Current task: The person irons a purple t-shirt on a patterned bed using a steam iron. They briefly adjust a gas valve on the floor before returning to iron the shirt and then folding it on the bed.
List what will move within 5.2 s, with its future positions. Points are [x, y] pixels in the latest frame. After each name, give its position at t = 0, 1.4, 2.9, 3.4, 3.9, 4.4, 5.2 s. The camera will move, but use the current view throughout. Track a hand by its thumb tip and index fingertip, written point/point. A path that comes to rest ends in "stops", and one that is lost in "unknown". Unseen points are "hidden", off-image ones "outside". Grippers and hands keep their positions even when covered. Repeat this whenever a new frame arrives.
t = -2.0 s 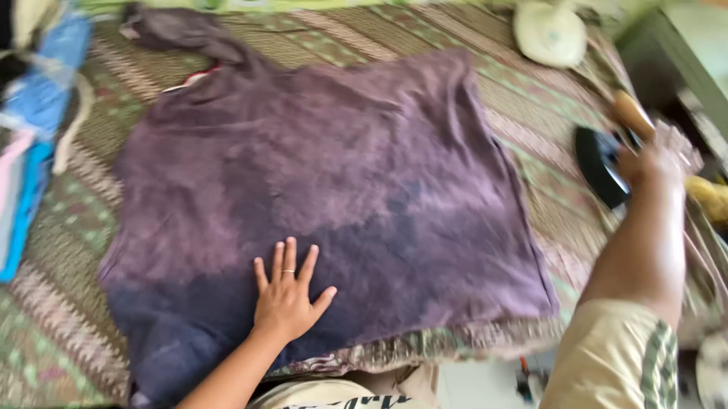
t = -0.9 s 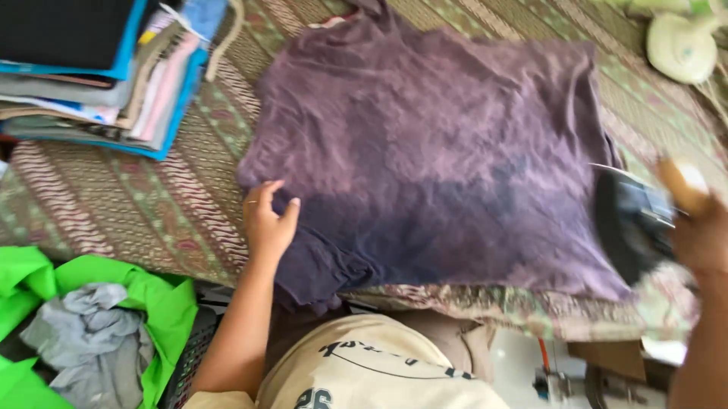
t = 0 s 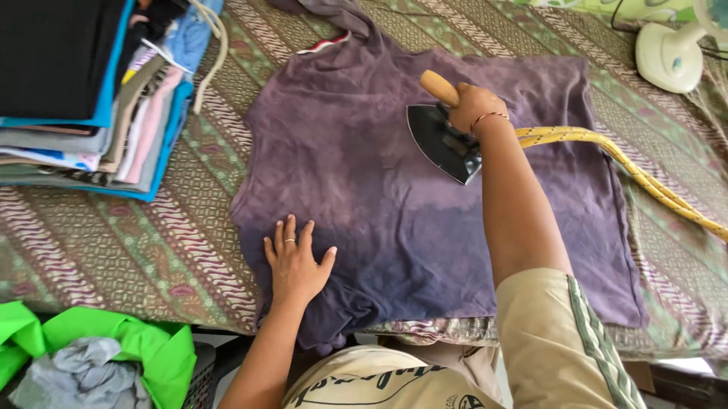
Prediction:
black steam iron with wooden handle: [446, 132] [341, 104] [302, 140] [288, 56] [284, 137] [271, 207] [270, 228]
left hand: [333, 252]/[311, 223] [263, 236]/[248, 200] [233, 238]/[219, 220] [238, 228]/[228, 215] [230, 223]/[224, 208] [250, 245]/[214, 232] [269, 297]/[263, 298]
right hand: [460, 113]/[459, 103] [348, 77]/[348, 70] [312, 113]/[310, 106] [290, 16]/[296, 14] [286, 107]/[288, 103] [271, 182]/[272, 177] [263, 208]/[260, 203]

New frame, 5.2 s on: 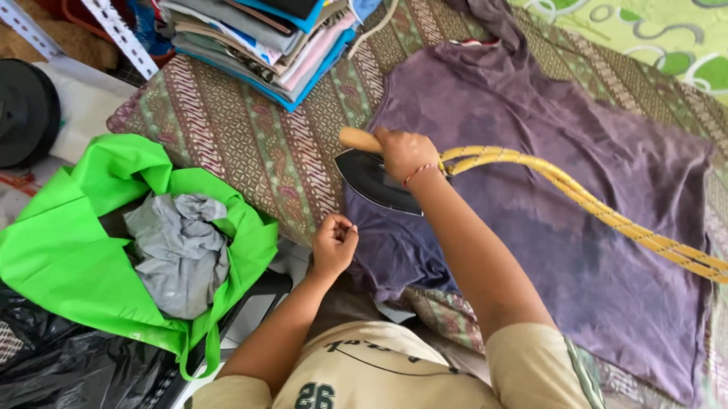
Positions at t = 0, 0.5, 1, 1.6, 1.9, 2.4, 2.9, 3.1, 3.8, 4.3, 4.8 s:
black steam iron with wooden handle: [377, 172] [406, 185] [545, 184] [512, 232] [463, 184] [475, 229] [636, 278] [689, 272] [641, 308] [629, 223] [603, 237]
left hand: [352, 229]/[349, 226] [355, 215]/[351, 210] [426, 186]/[415, 158] [421, 178]/[418, 151] [405, 151]/[407, 138] [392, 168]/[393, 159] [503, 263]/[490, 225] [502, 272]/[487, 230] [505, 272]/[493, 228] [503, 268]/[491, 229] [502, 262]/[490, 223]
right hand: [385, 148]/[383, 145] [421, 159]/[418, 157] [574, 170]/[576, 162] [540, 228]/[536, 216] [481, 174]/[478, 164] [491, 211]/[487, 211] [674, 279]/[680, 268] outside [673, 306]/[675, 298] [662, 213]/[665, 203] [633, 233]/[627, 223]

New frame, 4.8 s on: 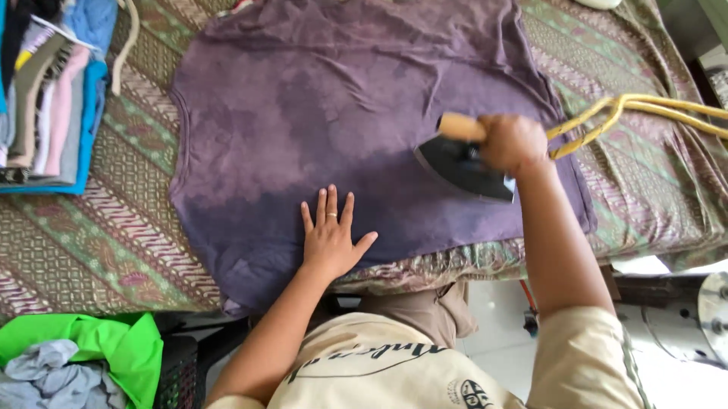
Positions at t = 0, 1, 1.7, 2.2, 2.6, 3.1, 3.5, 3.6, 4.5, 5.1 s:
black steam iron with wooden handle: [465, 158] [435, 58] [386, 190] [384, 72] [401, 22] [349, 152] [413, 166] [430, 141] [475, 171] [562, 164]
left hand: [373, 237]/[349, 197] [331, 181]/[313, 153] [295, 173]/[290, 158] [278, 153]/[263, 125] [283, 165]/[270, 141] [263, 154]/[263, 146] [281, 175]/[266, 158] [297, 183]/[277, 154] [317, 215]/[285, 170] [318, 257]/[317, 254]
right hand: [488, 145]/[483, 133] [457, 28]/[459, 28] [403, 165]/[398, 160] [403, 42]/[404, 35] outside [367, 129]/[366, 128] [437, 148]/[435, 144] [459, 119]/[458, 115] [507, 157]/[506, 148] [591, 145]/[599, 137]

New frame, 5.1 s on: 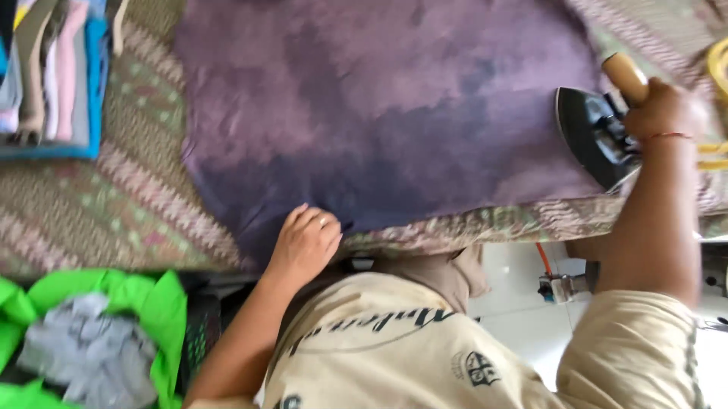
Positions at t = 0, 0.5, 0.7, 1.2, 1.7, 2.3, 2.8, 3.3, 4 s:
black steam iron with wooden handle: [601, 128] [409, 189] [327, 181] [306, 187] [397, 177] [385, 48] [387, 199] [450, 120] [443, 141]
left hand: [336, 234]/[335, 232] [312, 241]/[307, 234] [247, 198]/[246, 190] [185, 173]/[188, 161] [315, 199]/[284, 155] [329, 208]/[295, 160] [309, 201]/[283, 155] [301, 197]/[282, 160] [296, 217]/[275, 180]
right hand: [636, 105]/[646, 95] [439, 172]/[435, 163] [341, 159]/[336, 144] [319, 168]/[316, 157] [420, 145]/[420, 144] [406, 14]/[405, 3] [406, 174]/[403, 171] [480, 94]/[478, 81] [467, 108]/[467, 102]

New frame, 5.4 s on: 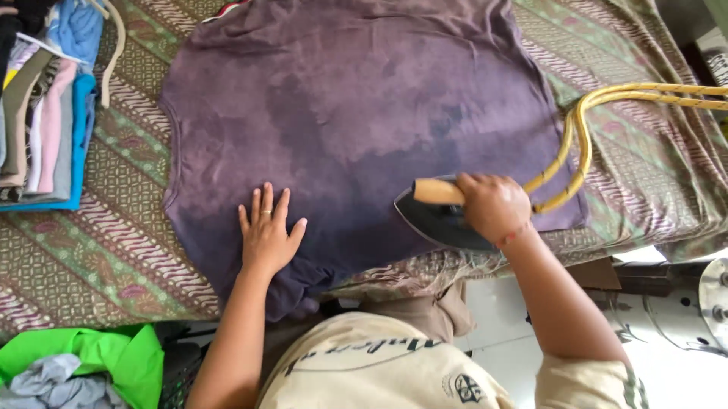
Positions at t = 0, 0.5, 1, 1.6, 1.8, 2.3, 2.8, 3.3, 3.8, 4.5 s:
black steam iron with wooden handle: [447, 211] [477, 118] [464, 32] [461, 103] [456, 141] [517, 113] [532, 79] [507, 113] [400, 148] [232, 170]
left hand: [303, 227]/[286, 195] [373, 212]/[349, 172] [366, 208]/[340, 163] [370, 195]/[348, 159] [366, 193]/[344, 161] [305, 179]/[277, 153] [303, 182]/[272, 152] [304, 173]/[272, 145] [280, 196]/[250, 171] [211, 204]/[178, 192]
right hand: [472, 201]/[469, 196] [504, 90]/[502, 82] [494, 1]/[495, 1] [485, 83]/[481, 79] [479, 126]/[473, 119] [543, 96]/[546, 83] [569, 52]/[569, 56] [523, 86]/[532, 86] [414, 129]/[417, 120] [231, 141]/[228, 141]

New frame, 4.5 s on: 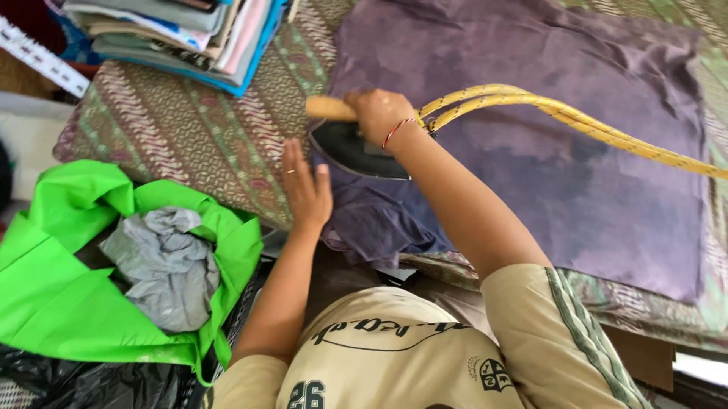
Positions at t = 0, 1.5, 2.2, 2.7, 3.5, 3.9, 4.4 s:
black steam iron with wooden handle: [354, 140] [643, 225] [479, 154] [488, 87] [528, 226] [616, 221] [541, 245]
left hand: [323, 165]/[300, 143] [446, 238]/[428, 195] [402, 222]/[385, 167] [412, 223]/[389, 167] [411, 236]/[388, 180] [451, 251]/[435, 199] [437, 231]/[422, 192]
right hand: [366, 111]/[362, 111] [674, 206]/[688, 207] [501, 135]/[504, 132] [514, 64]/[513, 55] [566, 221]/[568, 207] [656, 214]/[665, 203] [573, 236]/[570, 226]

